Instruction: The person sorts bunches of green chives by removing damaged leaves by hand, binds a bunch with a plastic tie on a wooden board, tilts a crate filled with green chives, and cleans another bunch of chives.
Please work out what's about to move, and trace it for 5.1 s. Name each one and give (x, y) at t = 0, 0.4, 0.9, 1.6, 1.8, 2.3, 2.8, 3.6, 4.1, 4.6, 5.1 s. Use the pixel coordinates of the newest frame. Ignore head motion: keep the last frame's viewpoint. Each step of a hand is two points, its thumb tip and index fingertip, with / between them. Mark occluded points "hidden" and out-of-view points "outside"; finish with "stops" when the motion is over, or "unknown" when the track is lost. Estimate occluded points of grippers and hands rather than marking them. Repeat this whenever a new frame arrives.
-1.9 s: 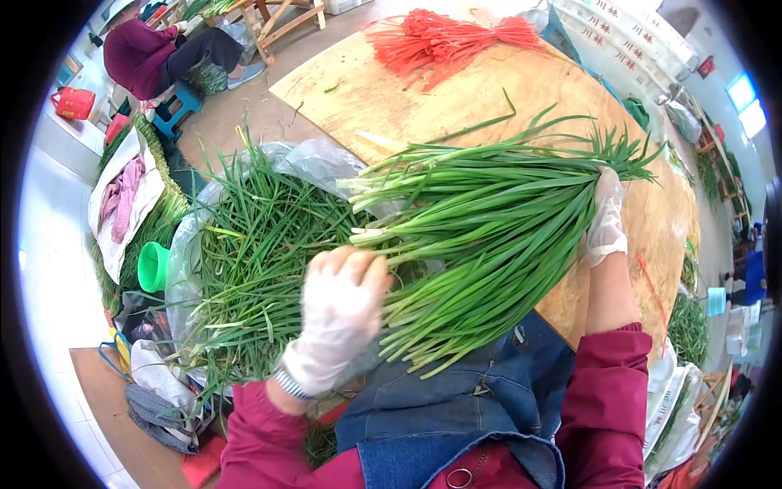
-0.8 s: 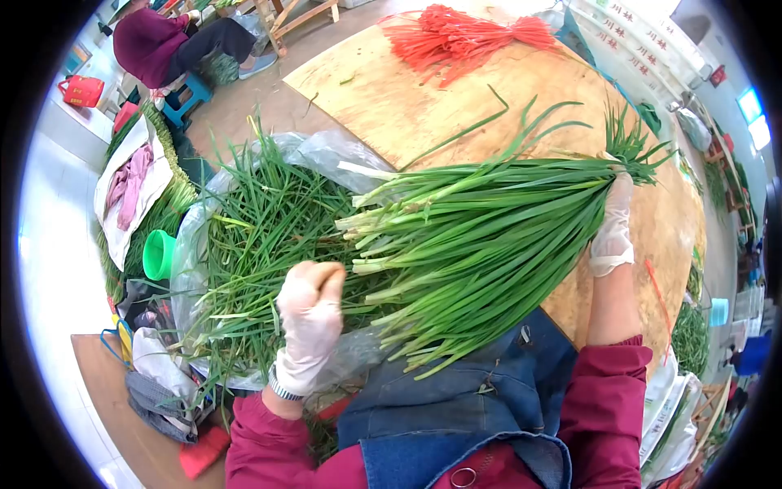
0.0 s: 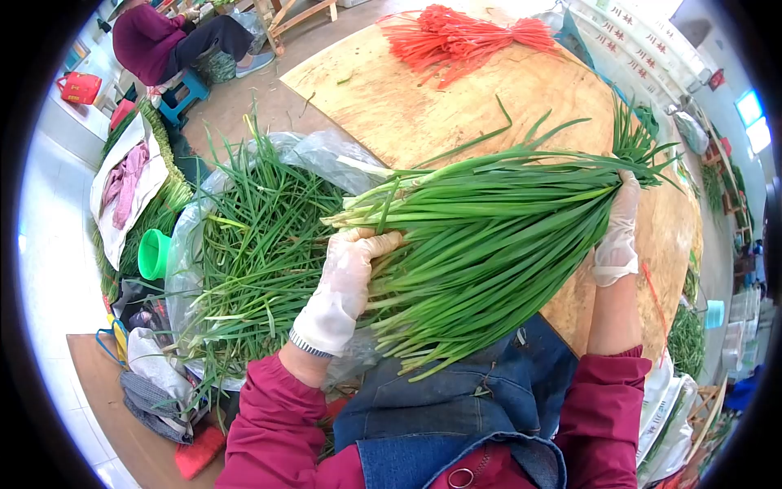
single green chive stalk: hidden hidden hidden hidden hidden hidden hidden (443, 184) (300, 241) (318, 273) (294, 263)
left hand: (398, 236)/(405, 227) (395, 246)/(391, 242) (346, 275)/(341, 261) (387, 247)/(382, 232) (285, 266)/(284, 264) (374, 251)/(368, 246) (254, 273)/(255, 276) (374, 247)/(372, 242) (231, 315)/(232, 314) (292, 349)/(296, 352) (251, 350)/(247, 338)
right hand: (617, 160)/(602, 156) (613, 162)/(601, 159) (608, 160)/(597, 158) (614, 165)/(602, 166) (609, 169)/(599, 172) (610, 169)/(599, 172) (609, 170)/(599, 173) (609, 169)/(599, 172) (601, 161)/(593, 169) (334, 341)/(342, 334) (287, 327)/(280, 316)

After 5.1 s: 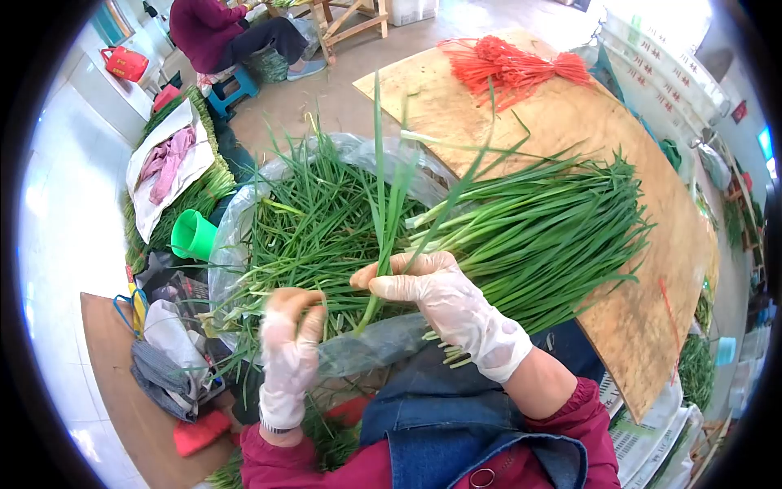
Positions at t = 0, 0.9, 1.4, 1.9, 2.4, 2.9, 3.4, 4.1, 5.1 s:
single green chive stalk: (389, 226) (524, 204) (580, 256) (554, 259) (550, 276) (629, 290) (573, 292) (626, 301) hidden
left hand: (321, 308)/(317, 298) (394, 289)/(391, 295) (418, 256)/(412, 239) (279, 278)/(271, 261) (530, 301)/(517, 292) (399, 245)/(398, 240) (444, 283)/(446, 278) (497, 242)/(493, 246) (450, 333)/(457, 319)
right hand: (374, 280)/(364, 274) (484, 281)/(476, 268) (555, 301)/(542, 287) (536, 311)/(524, 287) (510, 328)/(496, 320) (614, 308)/(592, 294) (544, 319)/(525, 313) (591, 323)/(572, 316) (505, 268)/(503, 243)

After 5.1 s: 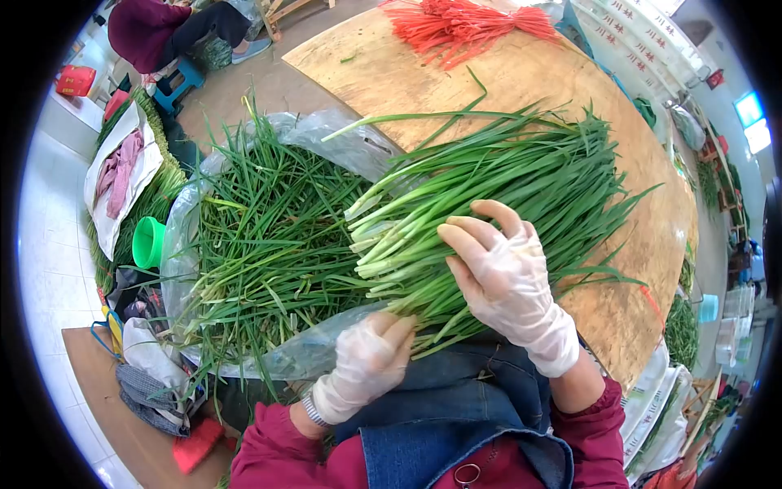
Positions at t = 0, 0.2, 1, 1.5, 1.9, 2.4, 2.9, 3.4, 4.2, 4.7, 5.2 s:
left hand: (405, 333)/(411, 318) (355, 296)/(356, 281) (400, 275)/(405, 262) (433, 296)/(429, 290) (299, 298)/(308, 296) (442, 337)/(437, 322) (468, 337)/(464, 329) (460, 318)/(463, 318) (303, 283)/(303, 284) (358, 281)/(354, 252) (233, 322)/(232, 308)
right hand: (460, 259)/(454, 229) (475, 267)/(463, 237) (484, 311)/(487, 295) (451, 279)/(443, 267) (463, 275)/(455, 262) (478, 299)/(462, 264) (505, 295)/(491, 281) (504, 294)/(493, 288) (513, 307)/(506, 298) (518, 307)/(508, 304) (457, 284)/(456, 254)

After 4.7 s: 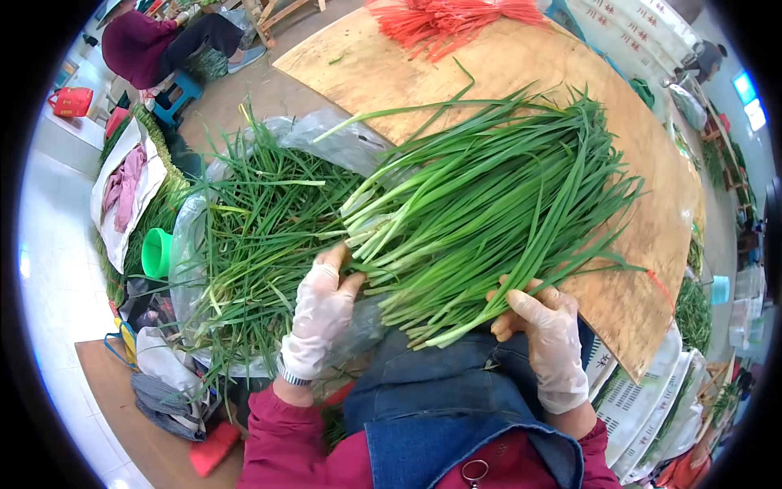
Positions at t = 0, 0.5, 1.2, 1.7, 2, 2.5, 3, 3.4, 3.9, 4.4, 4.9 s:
left hand: (356, 275)/(351, 246) (235, 318)/(234, 305) (304, 276)/(295, 255) (407, 300)/(412, 283) (433, 347)/(431, 316) (450, 307)/(451, 301) (373, 232)/(371, 216) (397, 235)/(393, 224) (373, 276)/(379, 276) (255, 272)/(244, 255) (283, 278)/(285, 277)
right hand: (514, 292)/(505, 290) (447, 271)/(443, 240) (449, 246)/(445, 224) (485, 258)/(478, 256) (472, 273)/(460, 273) (476, 277)/(462, 272) (559, 310)/(547, 291) (507, 310)/(500, 313) (484, 250)/(463, 222) (490, 269)/(475, 243) (412, 154)/(399, 147)

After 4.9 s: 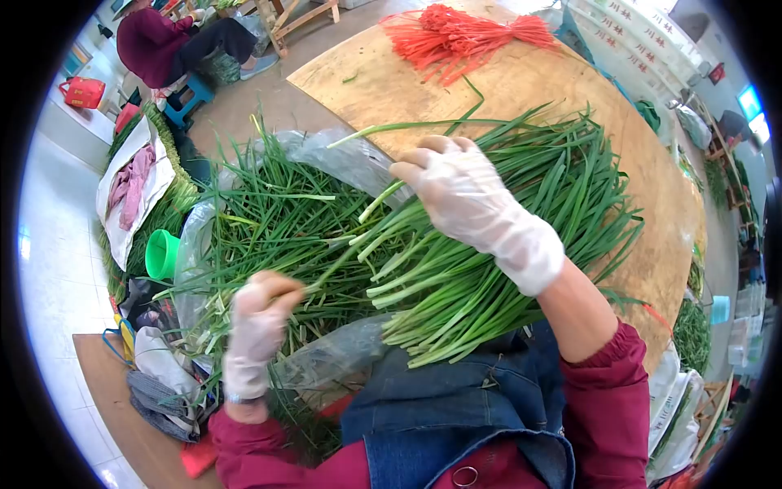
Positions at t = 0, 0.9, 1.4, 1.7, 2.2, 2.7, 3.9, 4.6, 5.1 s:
left hand: (291, 295)/(294, 294) (298, 176)/(306, 171) (433, 228)/(421, 231) (489, 294)/(485, 313) (367, 210)/(352, 210) (272, 267)/(267, 260) (362, 280)/(358, 273) (439, 316)/(432, 308) (452, 302)/(459, 305)
right hand: (422, 183)/(411, 174) (520, 224)/(515, 198) (521, 282)/(514, 256) (513, 289)/(506, 255) (507, 279)/(499, 246) (482, 280)/(470, 244) (490, 304)/(482, 304) (439, 272)/(447, 280) (477, 263)/(462, 265)

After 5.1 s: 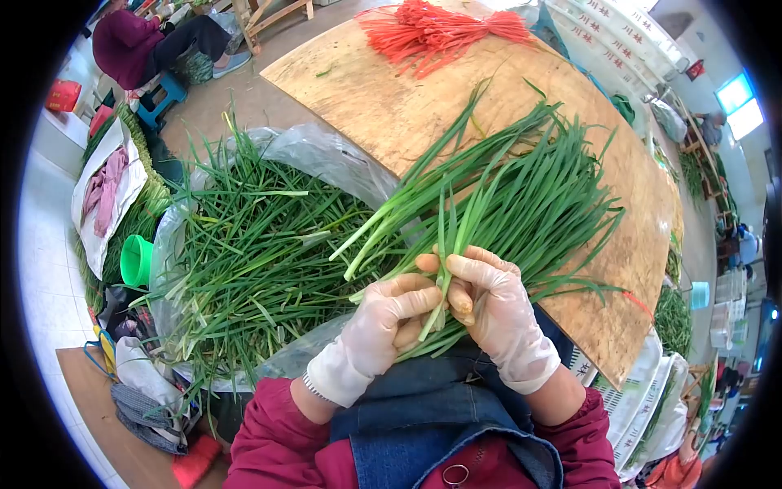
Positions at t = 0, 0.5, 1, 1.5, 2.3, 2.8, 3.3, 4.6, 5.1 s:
bunch of green chives: (503, 230) (503, 230) (503, 230) (503, 230) (503, 230) (503, 230) (503, 230) (515, 241) (550, 237)
left hand: (433, 294)/(440, 297) (249, 297)/(252, 294) (351, 251)/(333, 222) (352, 256)/(362, 263) (396, 292)/(397, 291) (448, 331)/(444, 321) (452, 328)/(452, 331) (434, 231)/(422, 231) (486, 326)/(476, 260)
right hand: (458, 254)/(442, 256) (494, 261)/(476, 259) (464, 305)/(449, 297) (453, 299)/(437, 291) (440, 278)/(434, 275) (460, 285)/(458, 296) (477, 300)/(474, 294) (522, 319)/(507, 305) (501, 280)/(494, 263)

